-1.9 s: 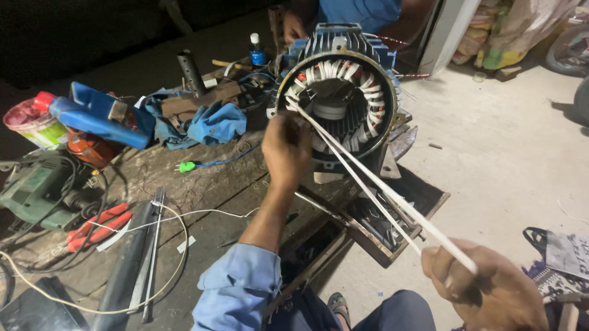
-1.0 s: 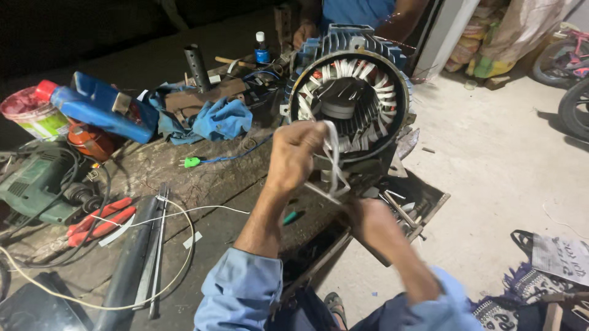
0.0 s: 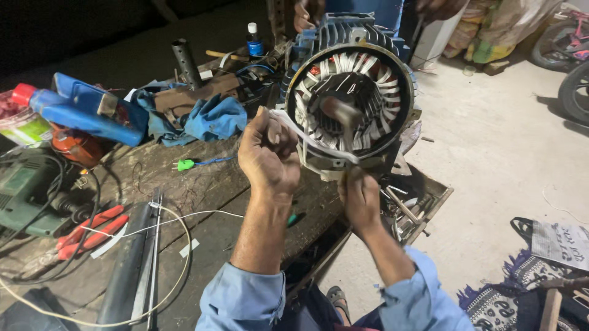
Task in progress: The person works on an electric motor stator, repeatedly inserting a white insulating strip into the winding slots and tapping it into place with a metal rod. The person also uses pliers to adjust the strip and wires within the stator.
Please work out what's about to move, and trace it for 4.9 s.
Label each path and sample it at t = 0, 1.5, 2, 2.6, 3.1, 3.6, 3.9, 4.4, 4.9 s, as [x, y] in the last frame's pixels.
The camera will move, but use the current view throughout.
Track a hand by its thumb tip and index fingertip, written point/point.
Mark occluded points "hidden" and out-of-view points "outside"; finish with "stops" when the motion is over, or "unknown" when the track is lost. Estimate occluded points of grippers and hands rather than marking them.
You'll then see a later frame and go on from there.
white insulating tape strip: [311, 143] [294, 127] [305, 134] [316, 136] [291, 155] [285, 146] [289, 139] [290, 135] [326, 119]
small mallet with metal rod handle: [348, 133] [336, 120] [330, 121] [304, 186] [287, 218] stops
left hand: [260, 106]/[270, 134] [231, 68]/[242, 104] [236, 71]/[249, 107] [269, 73]/[278, 95] [253, 101]/[261, 111] [256, 100]/[265, 108] [262, 97]/[268, 108] [251, 79]/[261, 93] [235, 64]/[258, 63]
right hand: [351, 165]/[338, 179] [321, 158]/[303, 177] [320, 157]/[300, 177] [310, 212]/[304, 215] [335, 127]/[338, 118] [319, 96]/[321, 91] [322, 98]/[326, 96] [319, 131]/[325, 133] [348, 203]/[354, 199]

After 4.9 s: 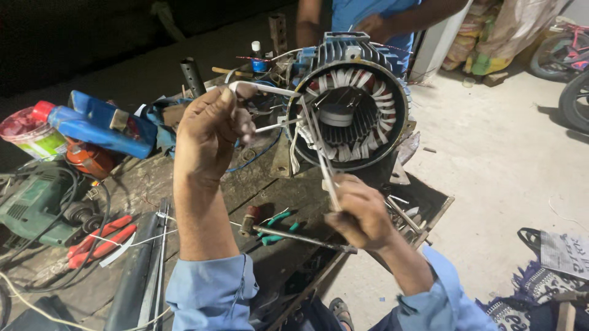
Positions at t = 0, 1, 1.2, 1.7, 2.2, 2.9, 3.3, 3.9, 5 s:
white insulating tape strip: [315, 138] [380, 194] [364, 203] [397, 181] [364, 160] [342, 147] [347, 143] [345, 149] [310, 119]
small mallet with metal rod handle: [287, 235] [287, 235] [287, 235] [287, 235] [287, 235] [402, 179] [335, 118] [333, 122] [339, 140]
left hand: [230, 91]/[250, 90] [314, 120]/[300, 110] [312, 119]/[299, 119] [325, 138]/[328, 123] [342, 149]/[338, 145] [335, 154]/[332, 149] [334, 151]/[330, 149] [334, 150]/[330, 147] [302, 45]/[303, 61]
right hand: [340, 217]/[346, 212] [471, 310]/[463, 325] [449, 313]/[442, 327] [504, 264]/[491, 288] [344, 244]/[347, 232] [429, 189]/[433, 187] [370, 131]/[389, 127] [369, 130]/[387, 133] [324, 171]/[305, 183]

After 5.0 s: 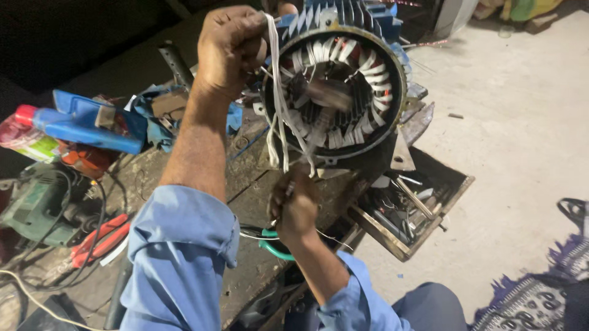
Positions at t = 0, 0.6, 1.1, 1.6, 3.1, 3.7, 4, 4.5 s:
white insulating tape strip: [280, 106] [274, 117] [280, 139] [276, 160] [282, 163] [285, 166] [368, 112] [374, 132]
small mallet with metal rod handle: [318, 127] [302, 134] [288, 190] [177, 237] [196, 216] stops
thin bent white wire: [258, 237] [258, 237] [258, 237] [149, 262] [167, 236] stops
left hand: [258, 16]/[262, 36] [253, 24]/[260, 45] [240, 77]/[251, 90] [249, 106]/[261, 115] [236, 125]/[250, 129] [254, 128]/[266, 132] [257, 122]/[273, 126] [285, 106]/[273, 65]
right hand: [306, 163]/[286, 177] [294, 174]/[283, 196] [307, 200]/[315, 194] [240, 237]/[241, 227] [290, 91]/[290, 88] [293, 98]/[294, 98] [431, 166]/[443, 161] [519, 205]/[490, 208]

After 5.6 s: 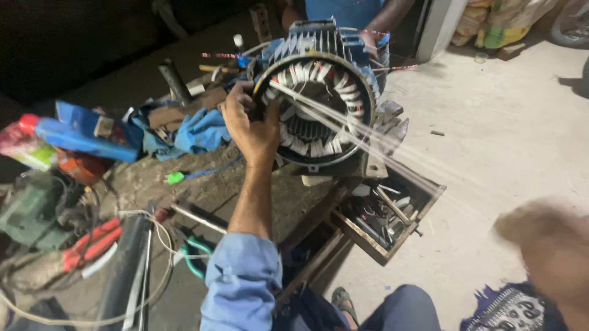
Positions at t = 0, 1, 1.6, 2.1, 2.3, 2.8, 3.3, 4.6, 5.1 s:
white insulating tape strip: [368, 143] [328, 131] [317, 125] [275, 106] [320, 147] [312, 147] [330, 140] [281, 110] [286, 130]
small mallet with metal rod handle: [195, 217] [195, 217] [193, 213] [245, 130] [298, 116] [302, 119] [391, 152] [315, 157] [266, 208]
left hand: [279, 104]/[250, 90] [312, 143]/[306, 128] [303, 143]/[297, 132] [295, 144]/[293, 140] [299, 142]/[295, 138] [298, 146]/[293, 146] [301, 130]/[306, 116] [256, 26]/[261, 48] [260, 64]/[267, 77]
right hand: [545, 217]/[505, 220] [332, 222]/[341, 216] [213, 229]/[217, 219] [273, 155]/[268, 140] [317, 132]/[314, 110] [321, 139]/[318, 122] [353, 189]/[328, 196] [291, 157]/[266, 174] [282, 227]/[288, 225]

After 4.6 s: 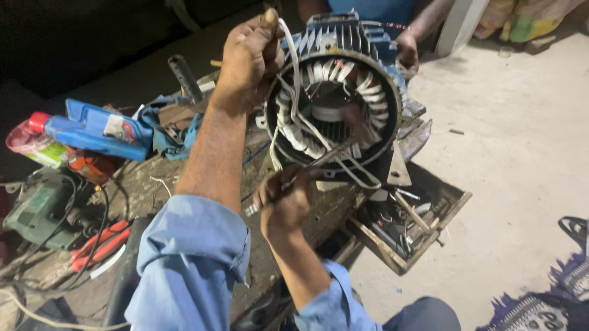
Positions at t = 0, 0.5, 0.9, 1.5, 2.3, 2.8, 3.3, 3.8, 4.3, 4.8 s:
white insulating tape strip: [296, 106] [302, 128] [295, 146] [290, 151] [349, 157] [372, 160] [391, 171] [391, 160] [356, 129] [334, 122]
small mallet with metal rod handle: [329, 154] [277, 206] [292, 225] [292, 225] [292, 225] [292, 225] [292, 225] [292, 225] [258, 219] [397, 184]
left hand: [271, 11]/[277, 36] [275, 55]/[282, 69] [240, 124]/[254, 137] [257, 127]/[265, 139] [265, 122]/[278, 131] [295, 104]/[296, 71] [299, 96]/[279, 95] [312, 128]/[317, 112] [327, 132]/[323, 129] [318, 138]/[316, 130]
right hand: [306, 157]/[279, 175] [294, 230]/[300, 229] [306, 98]/[310, 90] [306, 94]/[303, 93] [377, 252]/[385, 246] [488, 255]/[481, 280] outside [551, 256]/[518, 288] [297, 246]/[300, 231] [408, 210]/[409, 210]

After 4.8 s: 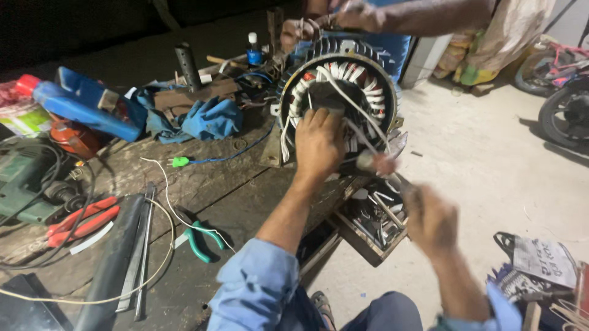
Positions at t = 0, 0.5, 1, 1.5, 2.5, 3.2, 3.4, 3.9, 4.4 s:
white insulating tape strip: [354, 110] [348, 101] [355, 137] [376, 75] [357, 103] [363, 115] [350, 121] [271, 151] [272, 156]
small mallet with metal rod handle: [391, 177] [335, 113] [367, 108] [357, 142] [310, 122] [287, 213] stops
left hand: [338, 123]/[338, 116] [342, 128]/[341, 122] [348, 115]/[346, 109] [340, 15]/[332, 32] [334, 1]/[332, 21] [310, 142]/[307, 142] [310, 140]/[306, 148] [292, 132]/[295, 136] [298, 128]/[301, 134]
right hand: [409, 190]/[408, 192] [348, 103]/[365, 104] [377, 127]/[387, 128] [360, 143]/[334, 145] [314, 138]/[297, 160] [382, 142]/[393, 142] [360, 163]/[365, 172] [320, 83]/[325, 80] [313, 84]/[315, 81]

